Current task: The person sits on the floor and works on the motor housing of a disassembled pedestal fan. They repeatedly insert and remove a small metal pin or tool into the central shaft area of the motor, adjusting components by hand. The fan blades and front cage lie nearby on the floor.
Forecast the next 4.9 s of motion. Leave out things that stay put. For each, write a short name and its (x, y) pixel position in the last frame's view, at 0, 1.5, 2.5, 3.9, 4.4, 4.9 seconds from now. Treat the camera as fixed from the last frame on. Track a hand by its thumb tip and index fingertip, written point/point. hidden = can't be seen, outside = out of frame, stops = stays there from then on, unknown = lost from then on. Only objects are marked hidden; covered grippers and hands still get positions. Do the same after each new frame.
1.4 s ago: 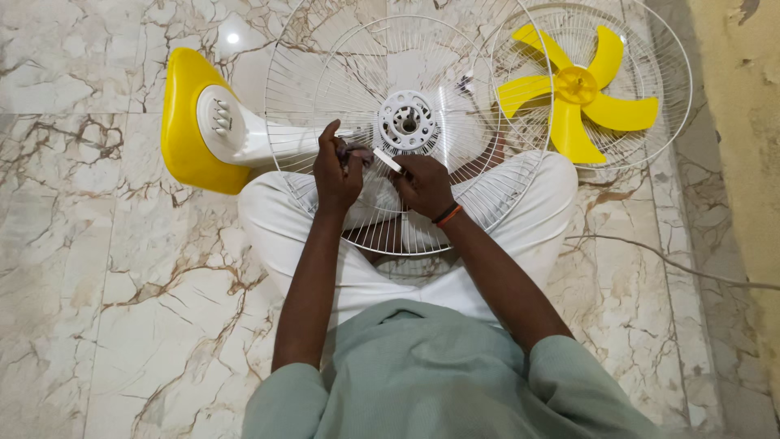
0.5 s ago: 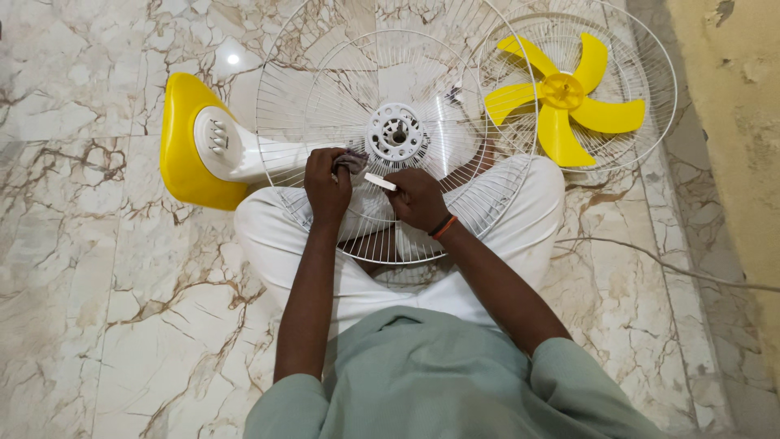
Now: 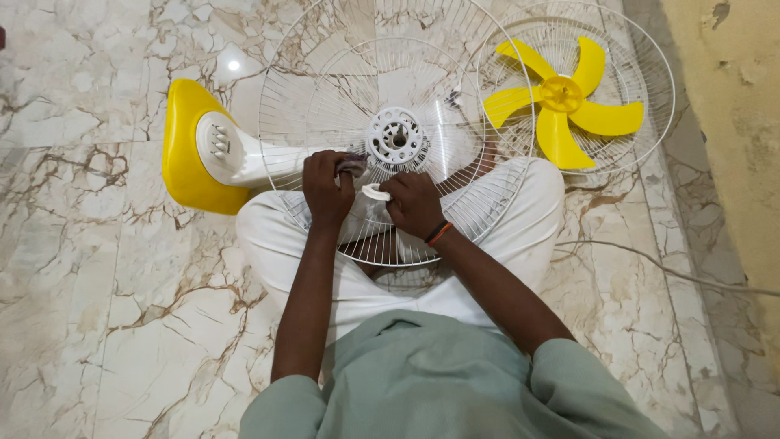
white wire rear fan guard: (395, 137) (385, 81) outside (562, 87) stops
white plastic lock nut: (377, 193) (495, 112) (645, 84) (590, 141) stops
small purple-grey cloth: (352, 165) (206, 46) (194, 181) hidden hidden hidden
left hand: (343, 170)/(344, 158) (181, 40)/(182, 41) (175, 189)/(182, 176) (422, 216)/(419, 208) (448, 199)/(433, 193) (415, 195)/(406, 204)
right hand: (392, 200)/(383, 189) (497, 116)/(488, 120) (653, 77)/(644, 82) (605, 148)/(606, 150) (614, 113)/(611, 109) (453, 153)/(456, 140)

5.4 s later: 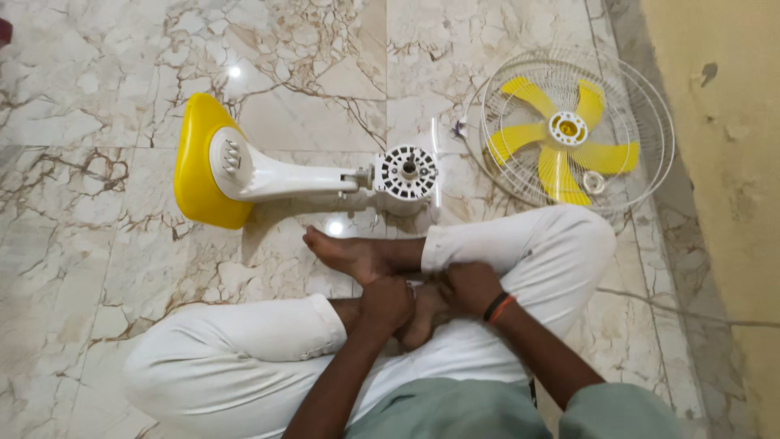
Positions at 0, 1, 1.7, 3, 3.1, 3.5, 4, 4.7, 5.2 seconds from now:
small purple-grey cloth: hidden (365, 175) (380, 174) (461, 164) (464, 158) (434, 183) (429, 187) (438, 191) (433, 192)
white fan body with yellow base and motor: (290, 178) (284, 179) (292, 198) stops
left hand: (410, 285)/(400, 291) (356, 179)/(370, 168) (376, 180)/(383, 167) (420, 207)/(420, 191) (413, 198)/(410, 184) (421, 225)/(401, 174) (419, 230)/(387, 169) (420, 223)/(385, 166) (418, 222)/(385, 167)
right hand: (438, 287)/(446, 281) (394, 170)/(407, 148) (410, 182)/(417, 161) (470, 167)/(472, 153) (472, 162)/(475, 148) (445, 192)/(439, 181) (439, 198)/(429, 186) (451, 200)/(441, 182) (446, 204)/(434, 187)

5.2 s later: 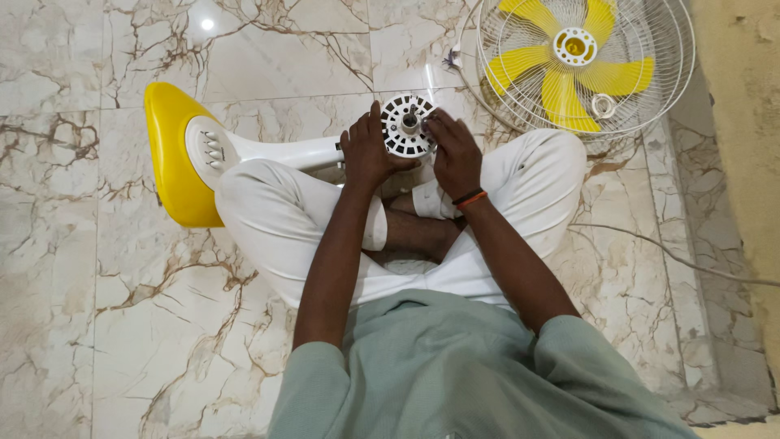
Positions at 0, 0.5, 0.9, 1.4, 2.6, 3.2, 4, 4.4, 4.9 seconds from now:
small purple-grey cloth: (427, 128) (430, 126) hidden hidden (442, 131) hidden hidden (398, 142) hidden
white fan body with yellow base and motor: (278, 156) (282, 150) (295, 143) stops
left hand: (413, 165)/(373, 106) (413, 168)/(384, 107) (418, 165)/(397, 103) (417, 155)/(387, 99) (420, 153)/(386, 101) (404, 131)/(377, 86) (402, 139)/(375, 96) (399, 142)/(373, 103) (413, 151)/(378, 111)
right hand: (442, 141)/(427, 121) (444, 147)/(430, 128) (444, 145)/(434, 130) (438, 133)/(430, 120) (437, 132)/(438, 119) (405, 156)/(393, 147) (409, 159)/(398, 148) (409, 161)/(395, 149) (429, 150)/(420, 140)

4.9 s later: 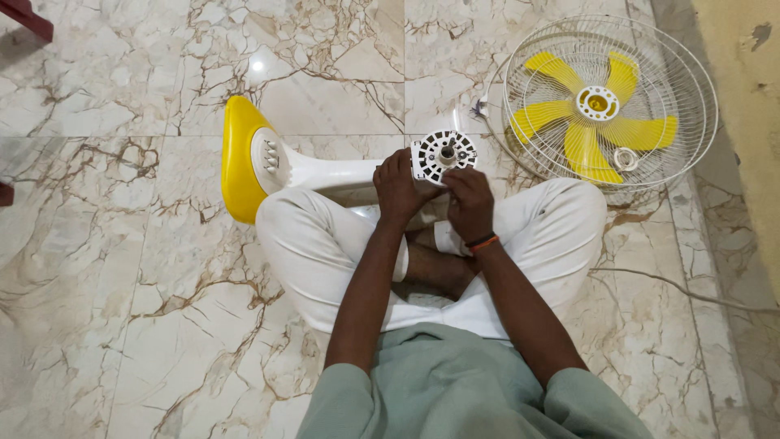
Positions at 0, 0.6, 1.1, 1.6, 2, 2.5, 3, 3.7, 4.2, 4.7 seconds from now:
small purple-grey cloth: hidden hidden hidden hidden hidden hidden (462, 186) hidden hidden (435, 191)
left hand: (439, 190)/(409, 152) (440, 190)/(407, 152) (444, 191)/(409, 152) (443, 190)/(409, 153) (435, 190)/(406, 153) (429, 186)/(409, 151) (433, 191)/(409, 154) (432, 192)/(408, 157) (430, 189)/(409, 156) (430, 184)/(429, 171)
right hand: (455, 190)/(447, 180) (456, 190)/(448, 180) (463, 190)/(455, 175) (462, 185)/(455, 174) (449, 185)/(445, 180) (437, 196)/(427, 192) (461, 180)/(456, 168) (450, 183)/(456, 162) (452, 183)/(445, 175) (439, 193)/(437, 178)

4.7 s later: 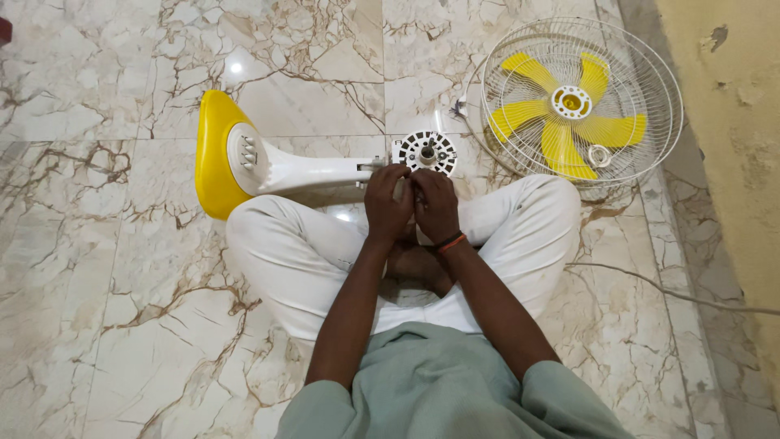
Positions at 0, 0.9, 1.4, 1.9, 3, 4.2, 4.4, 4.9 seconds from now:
small purple-grey cloth: (414, 190) (410, 187) (416, 172) (441, 183) hidden hidden hidden (440, 195)
left hand: (409, 183)/(408, 170) (412, 188)/(408, 166) (414, 177)/(418, 164) (434, 184)/(437, 176) (431, 180)/(433, 168) (439, 189)/(442, 184) (417, 183)/(420, 177) (433, 198)/(438, 191)
right hand: (419, 192)/(416, 177) (417, 213)/(414, 174) (450, 170)/(457, 156) (460, 164)/(453, 155) (466, 162)/(456, 154) stops

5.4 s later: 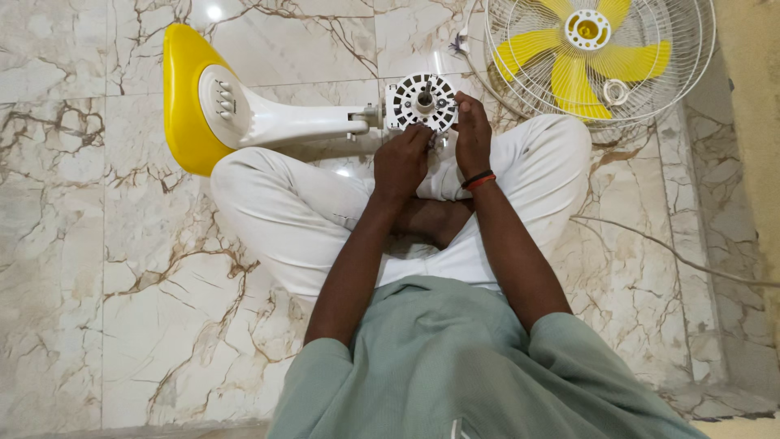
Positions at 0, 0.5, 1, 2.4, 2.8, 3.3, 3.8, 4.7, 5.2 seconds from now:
small purple-grey cloth: (431, 138) (428, 132) (426, 131) hidden hidden (398, 99) hidden hidden hidden
left hand: (422, 145)/(428, 133) (418, 136)/(425, 123) (419, 137)/(425, 122) (394, 95)/(395, 91) (391, 97)/(394, 88) (391, 105)/(395, 93) (396, 124)/(397, 122) (412, 101)/(417, 89) (402, 132)/(404, 130)
right hand: (465, 105)/(455, 96) (463, 107)/(455, 98) (452, 107)/(451, 95) (414, 109)/(442, 76) stops

